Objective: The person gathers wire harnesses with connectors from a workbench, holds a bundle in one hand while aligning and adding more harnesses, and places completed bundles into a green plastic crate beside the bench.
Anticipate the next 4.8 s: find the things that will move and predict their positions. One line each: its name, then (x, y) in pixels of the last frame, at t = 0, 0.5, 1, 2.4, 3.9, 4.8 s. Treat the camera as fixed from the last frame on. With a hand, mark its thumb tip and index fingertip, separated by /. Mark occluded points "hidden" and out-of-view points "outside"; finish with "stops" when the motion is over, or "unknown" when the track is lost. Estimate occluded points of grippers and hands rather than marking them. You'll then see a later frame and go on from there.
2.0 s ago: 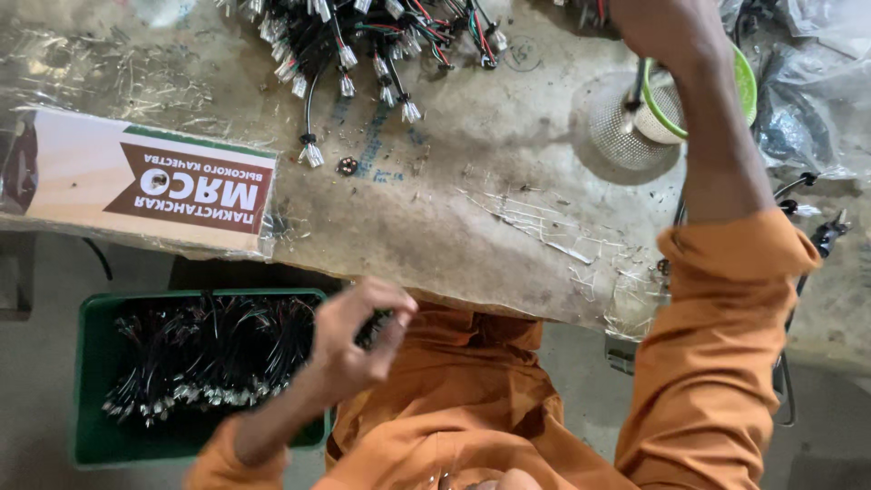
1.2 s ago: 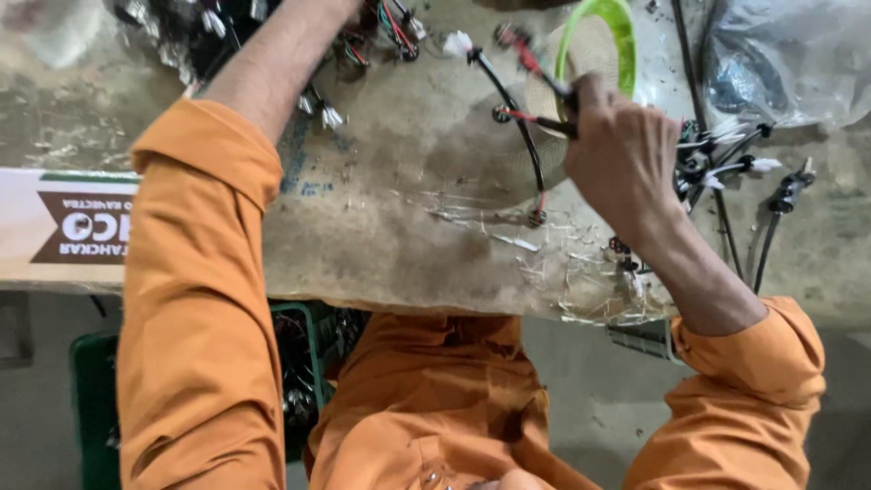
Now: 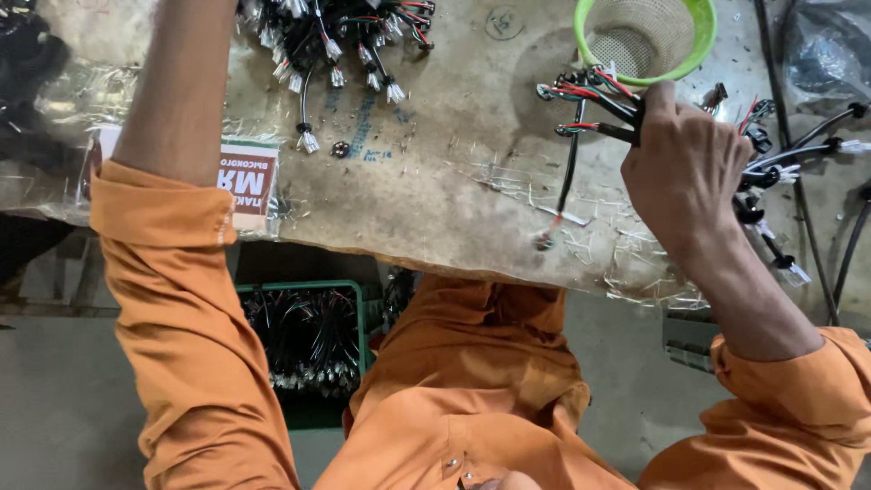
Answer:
bundle of black wire harnesses: (640, 129) (632, 136) (672, 67) (684, 115) (588, 184) (517, 150)
left hand: (383, 28)/(376, 22) (344, 29)/(329, 26) (299, 42)/(274, 50) (526, 105)/(519, 100) (520, 220)/(531, 185) (518, 137)/(533, 93)
right hand: (661, 132)/(659, 116) (658, 149)/(658, 151) (682, 85)/(684, 60) (669, 79)/(661, 135) (661, 100)/(629, 135) (506, 180)/(508, 166)

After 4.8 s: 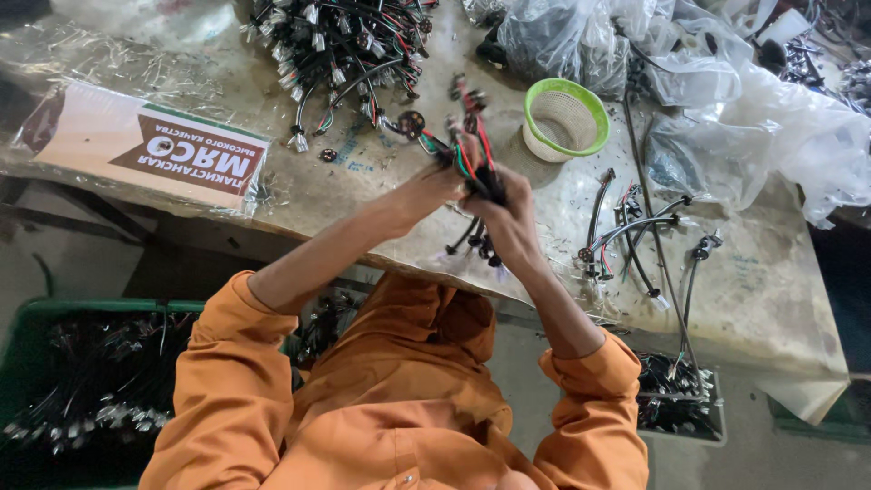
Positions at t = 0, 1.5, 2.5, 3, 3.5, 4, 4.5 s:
bundle of black wire harnesses: (476, 180) (371, 189) (216, 316) (254, 302) (273, 306) (266, 308) (277, 306)
left hand: (480, 170)/(488, 148) (359, 132)/(372, 152) (197, 299)/(236, 334) (269, 293)/(287, 324) (295, 300)/(312, 321) (293, 302)/(309, 320) (300, 297)/(312, 316)
right hand: (468, 198)/(470, 188) (400, 243)/(401, 184) (423, 113)/(431, 109) (390, 38)/(380, 28) (340, 30)/(340, 23) (341, 71)/(343, 59) (422, 31)/(421, 44)

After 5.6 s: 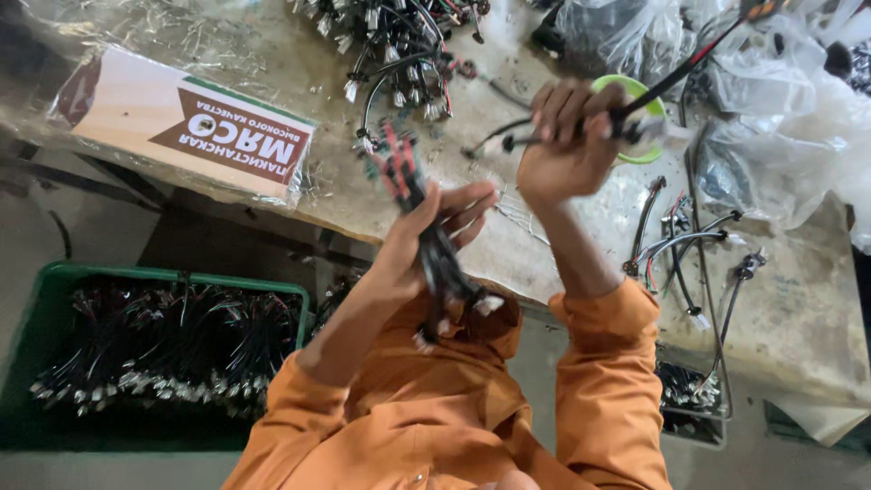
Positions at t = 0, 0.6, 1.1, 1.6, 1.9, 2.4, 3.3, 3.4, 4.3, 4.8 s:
bundle of black wire harnesses: (429, 238) (472, 205) (482, 202) (470, 211) (450, 229) (404, 257) (340, 276) (320, 278) (366, 283) (398, 293)
left hand: (426, 188)/(473, 194) (469, 136)/(507, 155) (483, 146)/(486, 149) (484, 167)/(485, 180) (465, 181)/(463, 203) (429, 246)/(423, 261) (368, 267)/(365, 274) (357, 263)/(351, 270) (400, 286)/(400, 279) (436, 301)/(425, 298)
right hand: (606, 120)/(589, 125) (507, 213)/(521, 205) (539, 248)/(533, 243) (538, 214)/(543, 197) (500, 233)/(491, 207) (424, 143)/(424, 117) (446, 113)/(449, 101) (487, 99)/(478, 87) (481, 315)/(465, 287) (431, 212)/(449, 223)

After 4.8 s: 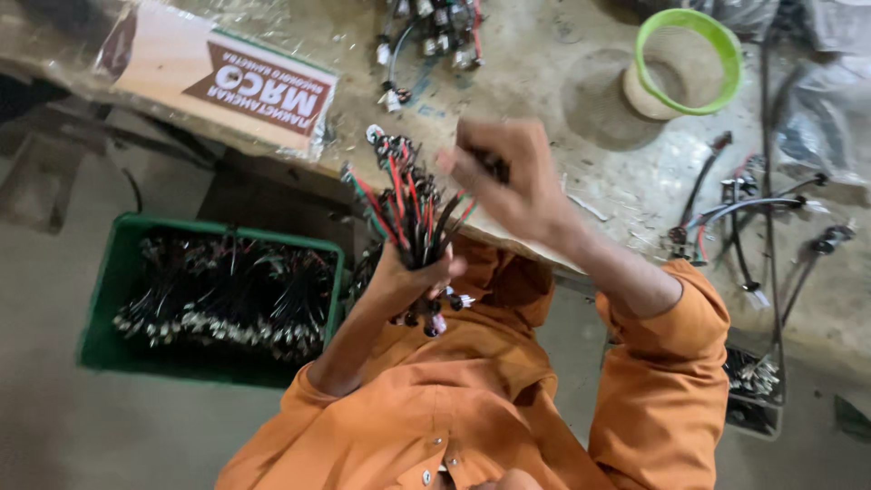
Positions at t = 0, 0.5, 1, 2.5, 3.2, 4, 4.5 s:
bundle of black wire harnesses: (418, 248) (350, 234) (356, 224) (428, 254) (443, 274) (459, 287) (458, 287)
left hand: (456, 258)/(445, 255) (372, 220)/(372, 228) (380, 211)/(381, 217) (473, 274)/(459, 255) (491, 295)/(474, 284) (500, 312)/(493, 290) (499, 314)/(487, 298)
right hand: (444, 159)/(465, 172) (442, 14)/outside outside (503, 235)/(493, 219) (519, 209)/(527, 120) (507, 228)/(515, 218) (489, 265)/(496, 246)

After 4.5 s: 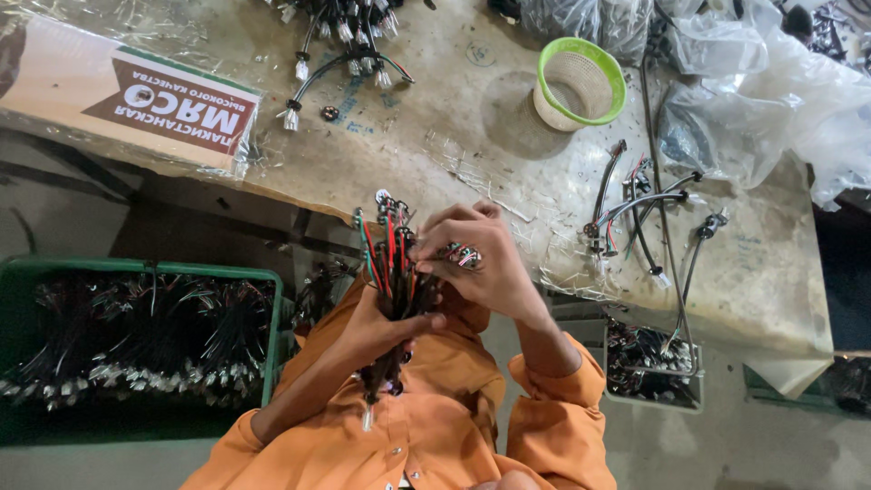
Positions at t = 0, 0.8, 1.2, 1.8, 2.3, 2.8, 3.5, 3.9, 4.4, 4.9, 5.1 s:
bundle of black wire harnesses: (395, 293) (497, 201) (481, 140) (370, 259) (352, 290) (313, 289) (340, 303) (329, 300) (320, 294) (317, 296) (301, 283)
left hand: (438, 316)/(425, 303) (430, 282)/(349, 207) (433, 281)/(383, 201) (390, 295)/(385, 279) (380, 313)/(381, 302) (337, 289)/(341, 286) (373, 323)/(371, 305) (368, 319)/(363, 296) (344, 301)/(352, 288) (350, 300)/(342, 286) (344, 289)/(337, 278)
right hand: (421, 267)/(426, 248) (459, 200)/(463, 195) (445, 148)/(456, 160) (371, 261)/(388, 214) (435, 273)/(442, 255) (421, 315)/(430, 301) (419, 291)/(439, 256) (428, 302)/(442, 293) (429, 320)/(438, 311) (445, 297)/(441, 301) (455, 308)/(449, 328)

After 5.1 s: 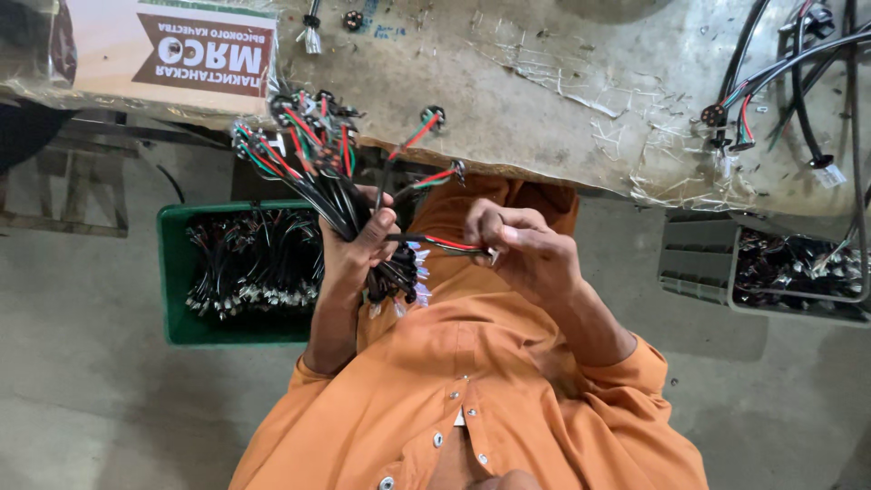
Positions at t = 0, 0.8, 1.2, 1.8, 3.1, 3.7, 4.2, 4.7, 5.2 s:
bundle of black wire harnesses: (354, 215) (371, 221) (362, 219) (385, 218) (409, 224) (403, 217) (410, 216) (397, 211) (410, 214)
left hand: (396, 217)/(390, 205) (394, 232)/(399, 219) (399, 219)/(403, 213) (427, 235)/(431, 229) (452, 237)/(459, 232) (438, 233)/(443, 221) (439, 222)/(450, 215) (429, 222)/(440, 210) (443, 226)/(445, 210)
right hand: (513, 231)/(511, 252) (512, 236)/(529, 229) (511, 197)/(525, 162) (525, 232)/(534, 213) (506, 235)/(514, 194) (474, 213)/(473, 194) (476, 187)/(484, 146) (506, 207)/(509, 193) (448, 184)/(448, 151)

